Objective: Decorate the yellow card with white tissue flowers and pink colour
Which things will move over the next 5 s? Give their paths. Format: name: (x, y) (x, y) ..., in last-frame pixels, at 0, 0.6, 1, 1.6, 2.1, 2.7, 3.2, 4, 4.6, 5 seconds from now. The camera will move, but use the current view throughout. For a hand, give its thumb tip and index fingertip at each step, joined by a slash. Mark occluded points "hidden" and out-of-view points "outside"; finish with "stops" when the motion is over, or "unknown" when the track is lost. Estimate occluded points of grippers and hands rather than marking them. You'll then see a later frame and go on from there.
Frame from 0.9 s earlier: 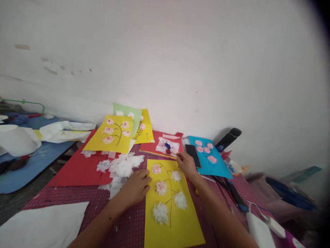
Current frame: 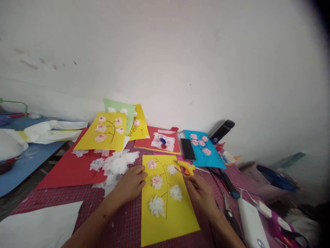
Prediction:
right hand: (189, 182)/(185, 181) (188, 183)/(183, 181) (189, 183)/(184, 182) (188, 182)/(184, 181) (188, 181)/(185, 181) (188, 180)/(184, 181) (189, 177)/(187, 180) (188, 173)/(185, 175) (186, 175)/(182, 177) (185, 175)/(182, 176)

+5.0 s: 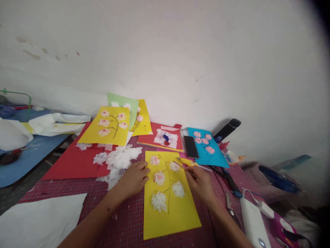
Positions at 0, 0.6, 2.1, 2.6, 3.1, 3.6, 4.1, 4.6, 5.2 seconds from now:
thin paintbrush: (183, 167) (184, 160) (181, 169) (186, 170) (186, 171) (188, 175) (188, 177) (186, 182) (185, 180)
right hand: (188, 172)/(185, 173) (186, 161)/(183, 162) (186, 176)/(182, 175) (192, 179)/(189, 177) (192, 177)/(188, 177) (194, 184)/(190, 181) (193, 187)/(190, 185) stops

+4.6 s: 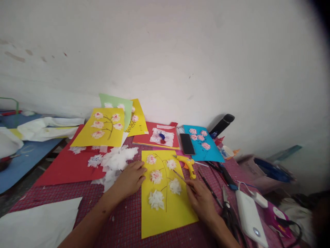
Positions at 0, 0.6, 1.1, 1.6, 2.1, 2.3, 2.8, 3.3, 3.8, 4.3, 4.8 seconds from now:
thin paintbrush: (183, 179) (181, 177) (179, 178) (178, 176) (176, 173) (176, 173) (177, 169) (178, 158) (169, 144) (172, 145) (179, 167)
right hand: (189, 187)/(185, 184) (188, 185)/(184, 183) (185, 185)/(181, 184) (184, 183)/(181, 182) (183, 181)/(179, 180) (182, 180)/(177, 179) (183, 177)/(179, 176) (182, 163)/(179, 163) (172, 146)/(169, 146) (176, 148)/(174, 147) (186, 173)/(182, 173)

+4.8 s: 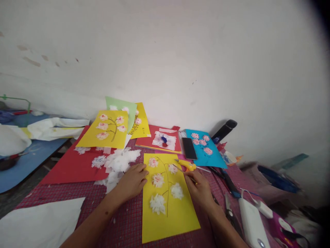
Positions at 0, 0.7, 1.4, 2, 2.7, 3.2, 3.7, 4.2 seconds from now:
thin paintbrush: (181, 171) (183, 171) (180, 175) (181, 179) stops
right hand: (188, 177)/(184, 177) (189, 178)/(185, 177) (186, 181)/(182, 181) (188, 187)/(183, 186) stops

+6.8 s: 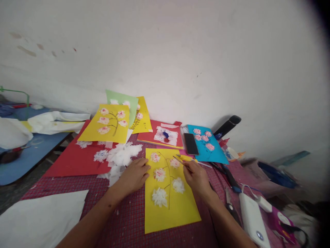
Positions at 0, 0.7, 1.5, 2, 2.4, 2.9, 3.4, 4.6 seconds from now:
thin paintbrush: (181, 162) (183, 171) (180, 172) (179, 172) (178, 164) (176, 162) (176, 163) (191, 187)
right hand: (186, 167)/(182, 166) (189, 178)/(185, 177) (185, 178)/(181, 178) (186, 178)/(182, 178) (184, 167)/(181, 169) (182, 165)/(181, 168) (182, 164)/(181, 168) (200, 199)/(197, 199)

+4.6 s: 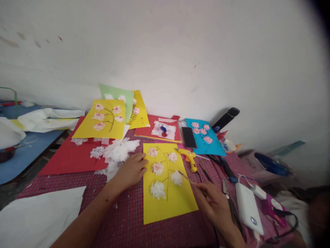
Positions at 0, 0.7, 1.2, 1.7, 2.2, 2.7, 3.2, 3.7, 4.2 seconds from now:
thin paintbrush: (188, 179) (191, 189) (194, 185) (174, 138) (172, 138) (190, 149) (193, 186) stops
right hand: (197, 190)/(194, 190) (200, 201)/(195, 198) (204, 200)/(199, 196) (177, 140)/(174, 139) (174, 141)/(172, 139) (194, 154)/(191, 153) (203, 199)/(199, 195) (202, 197)/(198, 194) (201, 197)/(197, 195)

